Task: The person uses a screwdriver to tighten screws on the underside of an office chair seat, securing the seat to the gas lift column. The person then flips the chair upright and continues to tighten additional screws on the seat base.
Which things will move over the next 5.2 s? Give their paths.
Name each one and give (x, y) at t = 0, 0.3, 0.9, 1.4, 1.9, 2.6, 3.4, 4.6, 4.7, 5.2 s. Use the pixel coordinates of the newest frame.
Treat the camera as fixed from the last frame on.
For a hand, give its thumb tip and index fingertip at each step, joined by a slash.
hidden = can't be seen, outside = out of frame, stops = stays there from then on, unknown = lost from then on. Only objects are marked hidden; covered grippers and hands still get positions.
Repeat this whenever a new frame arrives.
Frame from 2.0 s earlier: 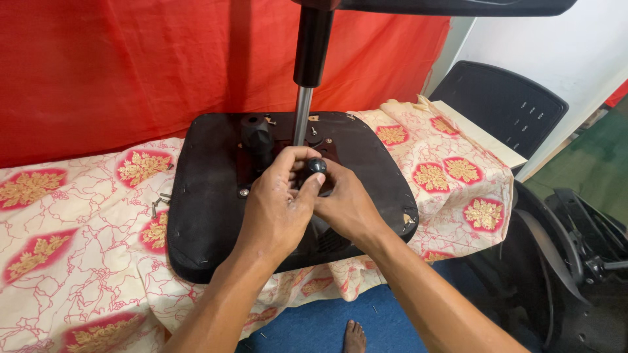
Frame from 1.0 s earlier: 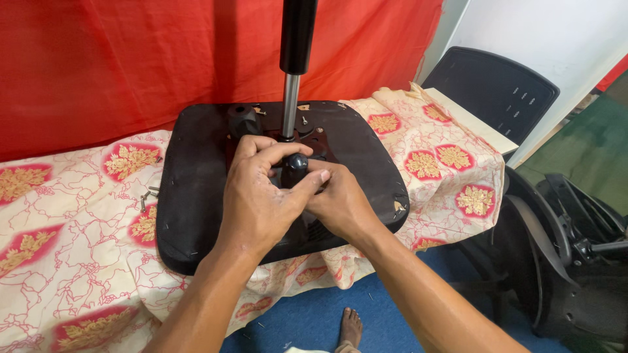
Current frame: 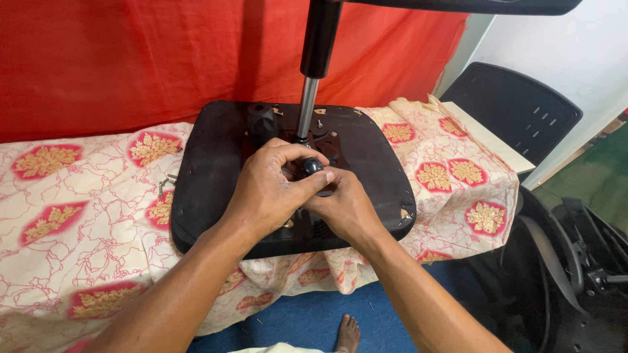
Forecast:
black-handled screwdriver: (310, 170) (314, 171) (331, 175) (321, 170) (304, 159) (288, 164) (289, 160) stops
left hand: (329, 176)/(321, 164) (332, 179)/(325, 166) (338, 189)/(326, 171) (332, 182)/(319, 163) (313, 166)/(306, 148) (299, 153)/(299, 133) (302, 159)/(303, 143) (298, 160)/(297, 141) stops
right hand: (295, 194)/(297, 189) (297, 195)/(303, 194) (307, 199)/(303, 178) (312, 195)/(301, 189) (287, 178)/(285, 167) (288, 177)/(283, 157) (276, 176)/(276, 159) (277, 181)/(278, 168) (278, 180)/(274, 164) (278, 178)/(282, 167)

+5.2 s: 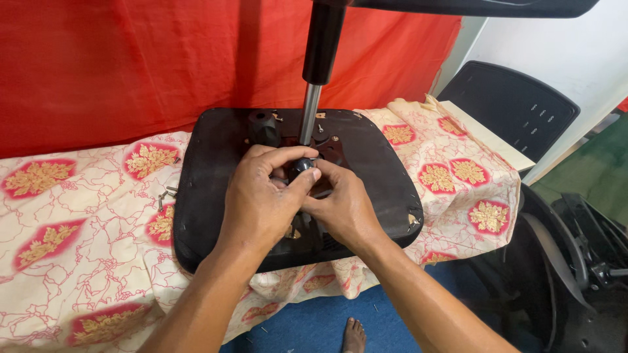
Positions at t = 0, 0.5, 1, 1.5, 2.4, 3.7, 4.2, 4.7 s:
black-handled screwdriver: (303, 171) (293, 173) (301, 173) (306, 171) (322, 175) (313, 167) (336, 168) (327, 178)
left hand: (314, 175)/(312, 152) (309, 171)/(304, 152) (307, 175)/(306, 152) (314, 172)/(308, 154) (321, 173)/(329, 153) (285, 161)/(288, 150) (270, 210)/(257, 201) (265, 208)/(255, 212)
right hand: (293, 192)/(297, 179) (291, 192)/(296, 189) (294, 189)/(294, 176) (296, 191)/(288, 174) (307, 192)/(304, 179) (304, 171)/(305, 158) (326, 178)/(333, 161) (323, 185)/(330, 170)

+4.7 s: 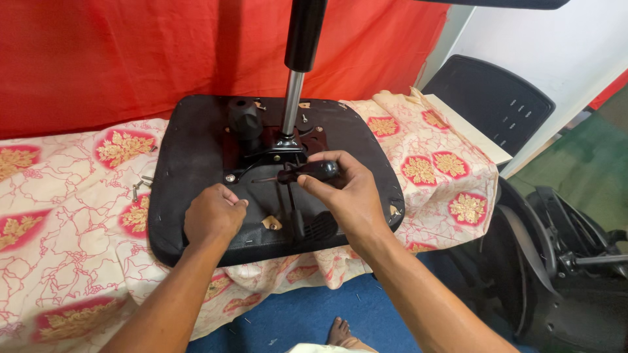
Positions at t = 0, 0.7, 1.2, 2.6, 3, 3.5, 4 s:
black-handled screwdriver: (306, 173) (337, 147) (341, 133) (317, 115) (319, 119) (322, 123) (324, 116)
black office chair seat with column and wheeled base: (286, 148) (286, 148) (310, 150) (297, 149) (289, 153) (291, 155) (294, 150)
left hand: (245, 202)/(235, 207) (228, 194)/(214, 198) (221, 225)/(175, 229) (202, 228)/(201, 240) (177, 214)/(179, 219) (182, 202)/(181, 213) (224, 264)/(224, 259)
right hand: (302, 179)/(309, 164) (361, 116)/(350, 128) (321, 108)/(323, 105) (285, 90)/(295, 82) (285, 93)/(299, 83) (288, 97)/(300, 90) (281, 88)/(300, 82)

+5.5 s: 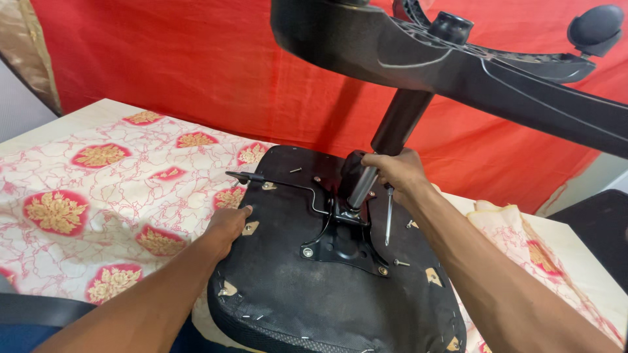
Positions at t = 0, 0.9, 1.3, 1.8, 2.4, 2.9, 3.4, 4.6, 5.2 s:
black-handled screwdriver: (391, 191) (418, 173) (416, 169) (417, 163) (401, 162) (402, 165) (406, 155) (408, 159) (435, 218)
left hand: (250, 207)/(242, 221) (258, 261)/(249, 273) (251, 259)/(243, 262) (240, 204)/(233, 213) (254, 177)/(246, 188) (255, 193)/(229, 185) (270, 244)/(248, 242) (253, 224)/(243, 221) (278, 233)/(234, 203)
right hand: (366, 160)/(374, 163) (391, 157)/(395, 143) (396, 130)/(400, 127) (397, 118)/(409, 121) (385, 112)/(403, 120) (379, 119)/(395, 127) (379, 121)/(399, 118) (378, 117)/(401, 120) (417, 188)/(417, 185)

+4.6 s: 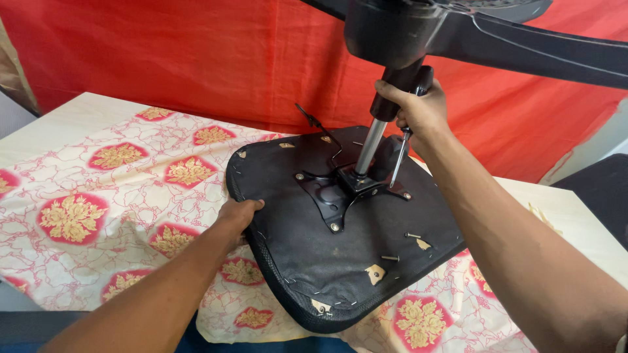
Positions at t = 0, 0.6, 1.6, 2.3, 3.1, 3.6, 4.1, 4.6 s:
black-handled screwdriver: (410, 126) (436, 182) (398, 162) (355, 143) (429, 145) (444, 190) (423, 235) (398, 232)
silver screw: (357, 143) hidden hidden hidden (412, 123) (411, 179) (384, 225) hidden
left hand: (262, 203)/(251, 201) (287, 209)/(242, 184) (432, 181)/(419, 168) (419, 160)/(410, 153) (405, 166)/(400, 158) (387, 196)/(382, 173) (381, 233)/(377, 227) (375, 253)/(374, 246)
right hand: (379, 86)/(401, 87) (418, 155)/(417, 152) (371, 138)/(371, 143) (360, 148)/(360, 150) (410, 127)/(407, 124) (411, 177)/(408, 176) (384, 219)/(383, 220) (381, 245)/(387, 245)

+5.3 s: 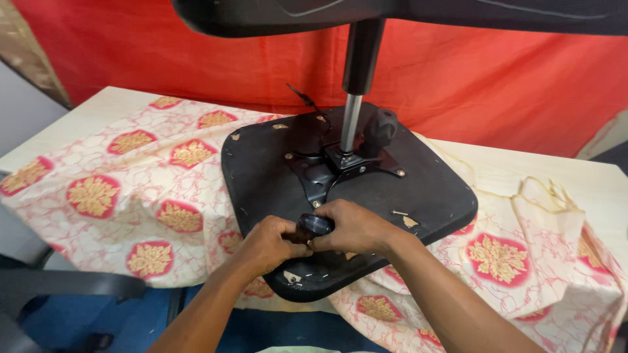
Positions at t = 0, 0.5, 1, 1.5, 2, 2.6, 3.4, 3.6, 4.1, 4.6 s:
black-handled screwdriver: (315, 225) (300, 237) (296, 243) (288, 256) (289, 256) (293, 248) (290, 251) (307, 239) (318, 239) (288, 222)
left hand: (308, 254)/(309, 244) (291, 264)/(292, 254) (282, 265)/(293, 256) (280, 270)/(295, 255) (279, 273)/(294, 255) (279, 274)/(285, 258) (285, 277)/(288, 249) (284, 275)/(288, 249) stops
right hand: (312, 249)/(316, 241) (300, 258)/(302, 243) (293, 268)/(299, 253) (282, 278)/(293, 263) (281, 273)/(297, 259) (282, 271)/(290, 255) (275, 268)/(286, 247) (285, 250)/(303, 247) (292, 192)/(301, 197) (316, 160)/(289, 191)

